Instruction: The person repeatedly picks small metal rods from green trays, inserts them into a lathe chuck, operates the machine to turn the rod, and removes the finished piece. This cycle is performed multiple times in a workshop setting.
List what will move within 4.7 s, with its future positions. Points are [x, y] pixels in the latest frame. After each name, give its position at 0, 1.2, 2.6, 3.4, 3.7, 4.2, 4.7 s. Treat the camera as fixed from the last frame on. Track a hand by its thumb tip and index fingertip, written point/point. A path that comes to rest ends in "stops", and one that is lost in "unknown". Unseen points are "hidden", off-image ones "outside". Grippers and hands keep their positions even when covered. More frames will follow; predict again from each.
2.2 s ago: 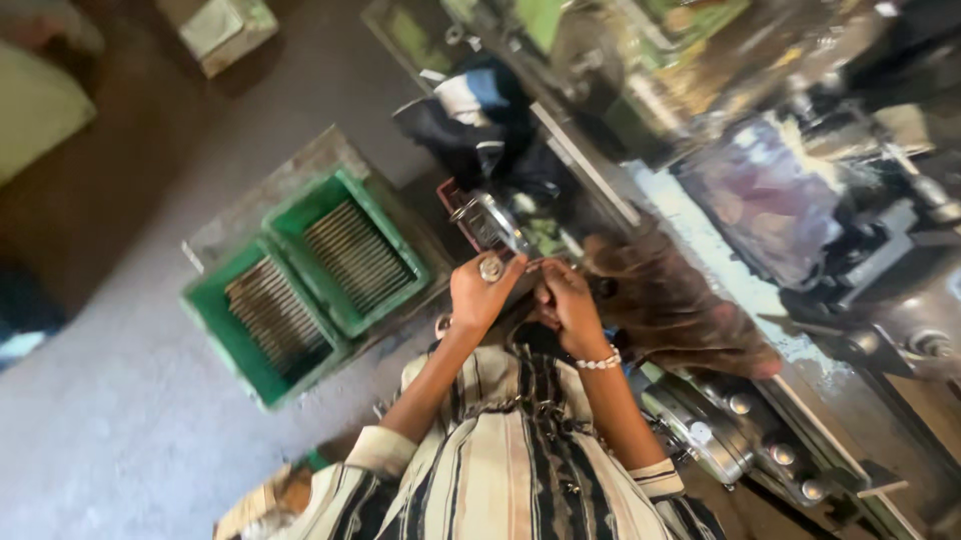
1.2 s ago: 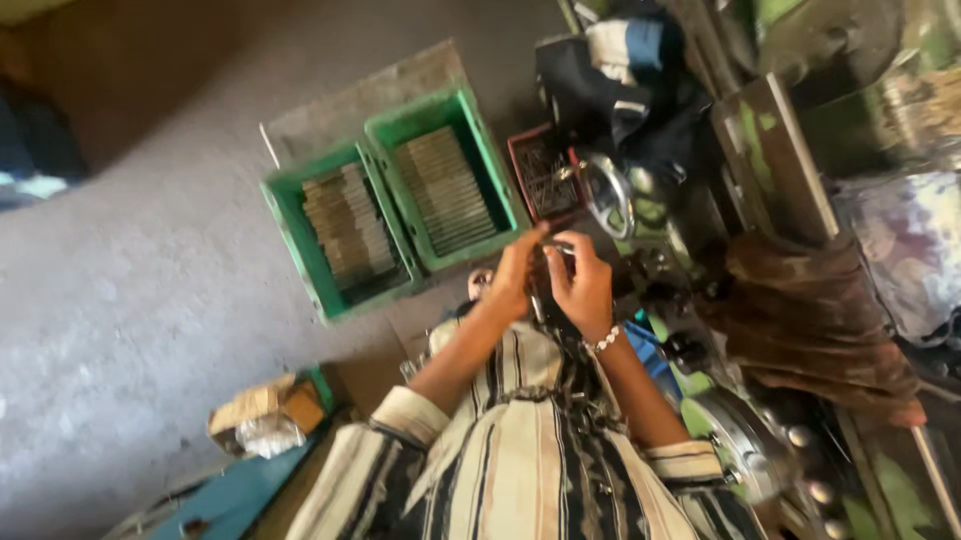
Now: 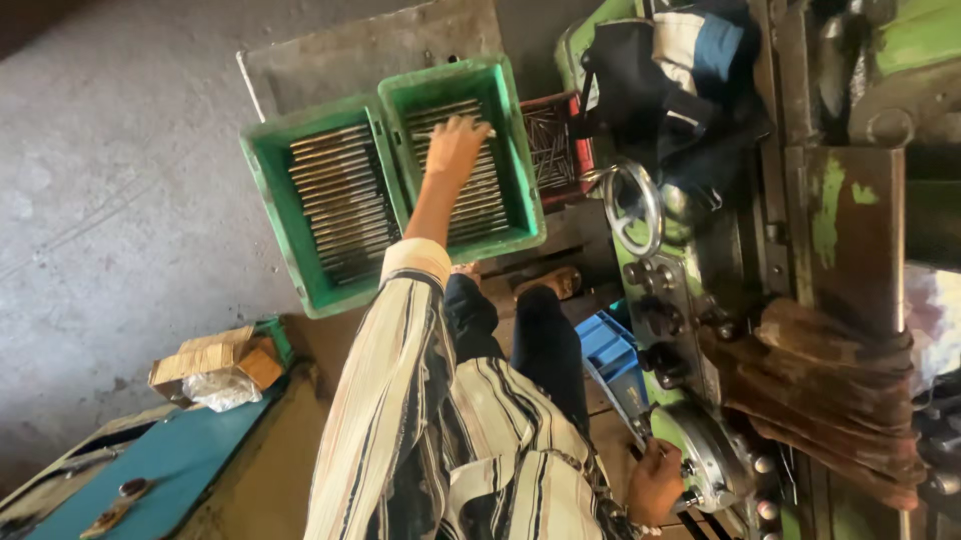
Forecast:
small steel rod: hidden [358, 237] [648, 334] [767, 440] [823, 461] [846, 387] [835, 394]
metal ring clamp with screw (lathe dog): [646, 444] [646, 424] [675, 335] [764, 441] [804, 448] [845, 386] [861, 408]
left hand: [476, 134]/[491, 118] [369, 244]/[379, 219] [670, 326]/[662, 334] [772, 465]/[808, 437] [826, 487]/[854, 454] [856, 410]/[839, 396] [855, 411]/[819, 408]
right hand: [652, 438]/[658, 438] [649, 416]/[654, 415] [678, 358]/[691, 359] [772, 444]/[747, 452] [802, 464]/[779, 468] [842, 448]/[817, 449] [854, 450]/[870, 468]

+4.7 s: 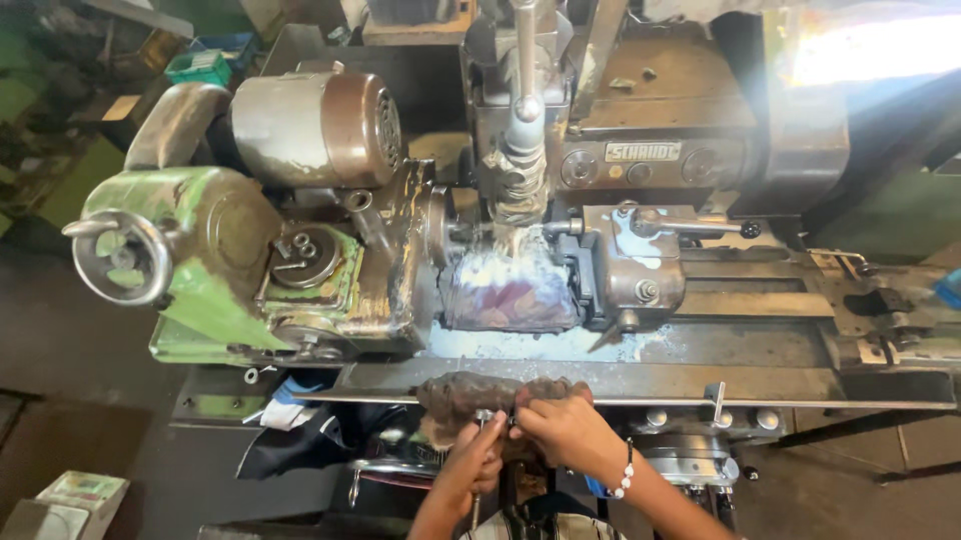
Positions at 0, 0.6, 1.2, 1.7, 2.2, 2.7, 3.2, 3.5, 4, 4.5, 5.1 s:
small steel rod: [483, 426] [506, 361] [538, 320] [541, 312] [528, 249] [520, 259] [516, 252] [518, 248] [510, 241] stops
small steel rod: [510, 226] [510, 226] [510, 226] [510, 226] [519, 230] [526, 264] [517, 257] [516, 254] [511, 247] stops
metal ring clamp with screw (lathe dog): [490, 417] [509, 348] [542, 307] [526, 273] [506, 262] [490, 252] [482, 249] [483, 246] stops
tailstock lever with black knob: [698, 224] [698, 224] [698, 224] [698, 224] [699, 247] [694, 235] [694, 236] [694, 237] [695, 236] [692, 249] [693, 247]
left hand: [499, 415]/[500, 435] [521, 351]/[525, 378] [556, 306]/[548, 333] [541, 275]/[539, 277] [512, 221]/[506, 218] [496, 242]/[498, 236] [491, 238]/[490, 239] [490, 236]/[489, 236] [484, 228]/[483, 231] stops
right hand: [518, 434]/[534, 426] [546, 356]/[580, 357] [582, 311]/[599, 332] [663, 276]/[662, 284] [740, 260]/[751, 259] [731, 242]/[745, 239] [731, 246]/[748, 240] [732, 245]/[747, 240] [733, 246]/[749, 241] [730, 276]/[745, 273] [728, 268]/[740, 260]

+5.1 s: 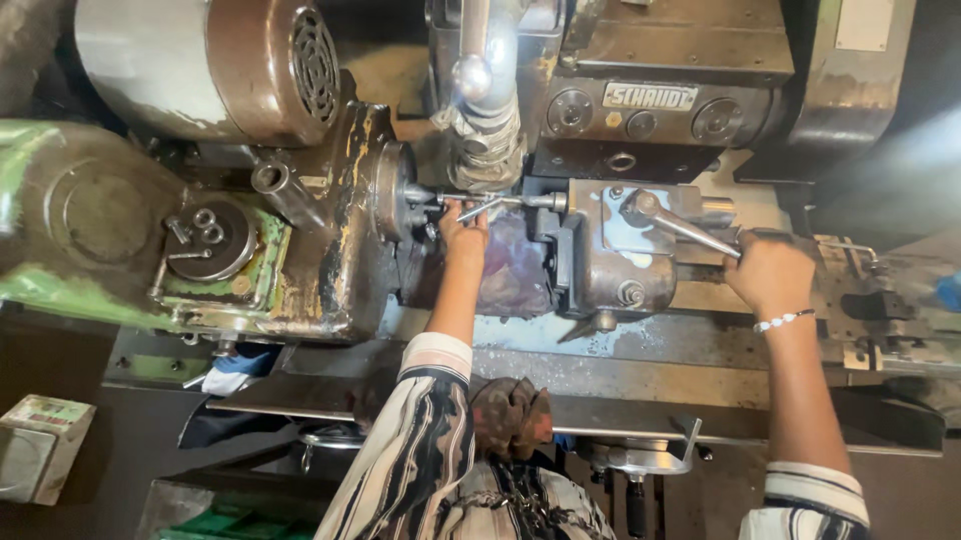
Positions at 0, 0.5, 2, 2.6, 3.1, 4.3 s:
small steel rod: [479, 210] [484, 213] outside outside outside hidden
left hand: [445, 186]/[449, 187] [449, 190]/[450, 189] outside outside outside outside
right hand: [728, 261]/[742, 251] [787, 283]/[808, 283] [365, 515]/[368, 538] [313, 539]/outside [426, 514]/[432, 510] outside

